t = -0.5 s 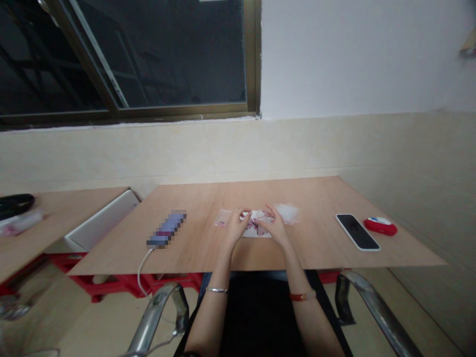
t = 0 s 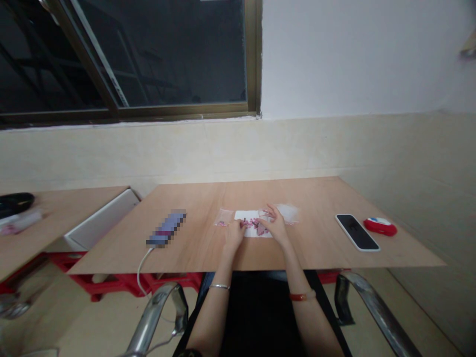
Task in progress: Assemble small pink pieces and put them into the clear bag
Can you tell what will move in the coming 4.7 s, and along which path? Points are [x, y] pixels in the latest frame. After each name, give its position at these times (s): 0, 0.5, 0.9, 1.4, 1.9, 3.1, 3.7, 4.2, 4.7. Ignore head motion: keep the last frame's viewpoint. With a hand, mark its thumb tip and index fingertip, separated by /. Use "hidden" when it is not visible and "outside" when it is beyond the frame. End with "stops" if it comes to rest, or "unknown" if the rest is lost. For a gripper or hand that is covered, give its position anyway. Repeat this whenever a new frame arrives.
small clear zip bag: [266, 217] [264, 218] [260, 219] [257, 221] [255, 221] [259, 219] stops
left hand: [246, 226]/[244, 227] [247, 226]/[246, 225] [247, 214]/[246, 214] [256, 219]/[256, 220] [251, 210]/[249, 208] [253, 209]/[254, 213] [258, 210]/[260, 211] stops
right hand: [258, 219]/[267, 205] [258, 220]/[265, 206] [255, 225]/[261, 209] [255, 222]/[261, 206] [264, 211]/[261, 213] [268, 207]/[265, 211] [262, 211]/[260, 210] stops

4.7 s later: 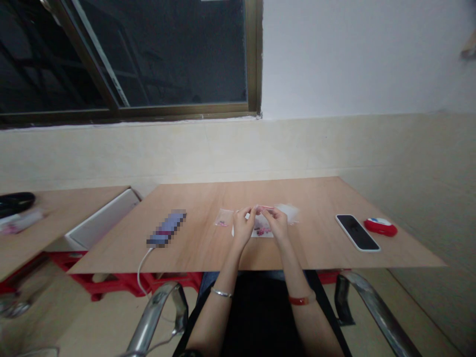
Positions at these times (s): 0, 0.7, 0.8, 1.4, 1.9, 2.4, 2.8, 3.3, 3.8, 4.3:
small clear zip bag: [263, 218] [264, 220] [265, 220] [234, 214] [223, 220] stops
small clear zip bag: hidden hidden hidden hidden hidden hidden hidden [281, 213] [270, 218] [263, 218]
left hand: [257, 208]/[261, 211] [257, 209]/[260, 216] [260, 213]/[262, 217] [234, 218]/[232, 217] [216, 224]/[216, 220] [215, 224]/[217, 218] [215, 221]/[214, 216] [275, 230]/[279, 224] [269, 223]/[265, 208] [258, 212]/[260, 211]
right hand: [262, 209]/[260, 208] [270, 207]/[263, 211] [271, 208]/[264, 210] [244, 221]/[244, 213] [225, 235]/[220, 234] [223, 231]/[217, 229] [231, 224]/[226, 216] [278, 221]/[277, 213] [280, 214]/[276, 212] [269, 208]/[269, 205]

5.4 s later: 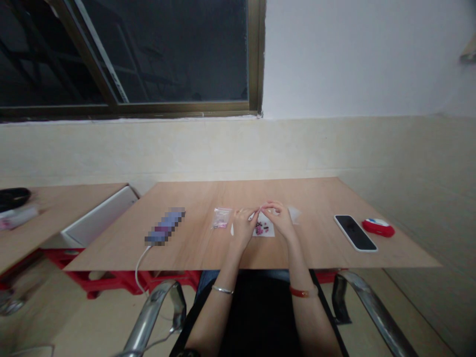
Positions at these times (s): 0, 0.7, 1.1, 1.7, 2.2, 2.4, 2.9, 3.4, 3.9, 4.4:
small clear zip bag: [263, 218] [262, 218] [263, 218] [256, 218] [245, 220] [248, 221] [252, 223] stops
left hand: [259, 213]/[261, 209] [262, 226]/[262, 207] [266, 228]/[266, 213] [260, 225]/[257, 211] [253, 213]/[251, 211] [255, 216]/[253, 210] [257, 221]/[254, 215] [257, 220]/[254, 215] [257, 218]/[255, 214] [258, 223]/[255, 216]
right hand: [264, 209]/[262, 208] [262, 223]/[262, 210] [260, 221]/[258, 216] [266, 215]/[264, 213] [270, 231]/[269, 230] [267, 231]/[267, 229] [268, 219]/[267, 220] [267, 209]/[265, 212] [266, 224]/[265, 224] [267, 224]/[266, 224]

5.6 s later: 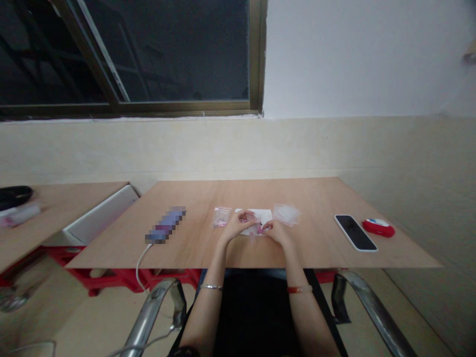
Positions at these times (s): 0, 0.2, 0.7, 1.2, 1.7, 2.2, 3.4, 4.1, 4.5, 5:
small clear zip bag: [253, 227] [253, 227] [253, 227] [253, 226] [252, 225] [253, 226] [241, 225] [245, 226] [249, 227] [249, 226]
left hand: [258, 222]/[255, 217] [258, 222]/[255, 216] [259, 225]/[257, 218] [258, 224]/[256, 217] [256, 223]/[254, 212] [256, 220]/[254, 215] [246, 218]/[244, 211] [250, 224]/[247, 216] stops
right hand: [265, 233]/[262, 231] [264, 231]/[263, 232] [261, 212]/[261, 212] [267, 228]/[264, 229] [264, 232]/[261, 231] [264, 232]/[261, 232] [246, 245]/[246, 244] [257, 214]/[257, 216] [261, 211]/[259, 217] [259, 247]/[257, 244]

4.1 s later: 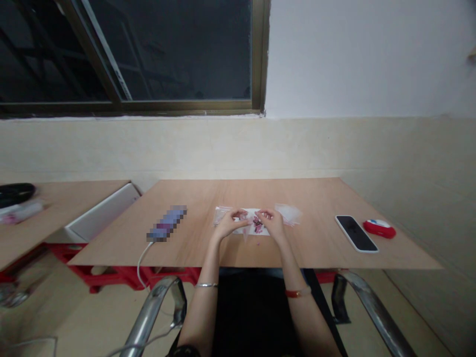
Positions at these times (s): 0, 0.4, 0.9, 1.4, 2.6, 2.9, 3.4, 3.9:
right hand: [258, 214]/[257, 215] [262, 211]/[260, 216] [260, 246]/[258, 244] [261, 222]/[260, 224] [262, 230]/[260, 231] [261, 214]/[259, 216] [263, 214]/[261, 219] [267, 230]/[266, 228]

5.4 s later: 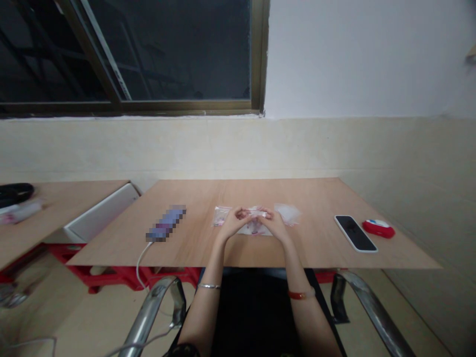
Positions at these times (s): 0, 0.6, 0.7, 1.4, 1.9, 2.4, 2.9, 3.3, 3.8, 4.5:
small clear zip bag: [254, 220] [256, 219] [256, 219] [258, 218] [258, 218] [259, 219] [259, 218] [246, 213] [235, 214] [222, 216]
left hand: [254, 217]/[250, 215] [252, 212]/[251, 214] [253, 212]/[251, 215] [254, 211]/[254, 214] [255, 210]/[256, 213] [256, 210]/[257, 214] [257, 214]/[258, 215] [244, 219]/[243, 220] unknown
right hand: [257, 217]/[255, 211] [263, 211]/[261, 212] [264, 210]/[262, 211] [260, 211]/[257, 211] [259, 210]/[256, 210] [262, 208]/[259, 211] [266, 205]/[259, 209] [256, 212]/[253, 210] [232, 236]/[225, 231] [233, 231]/[227, 226]

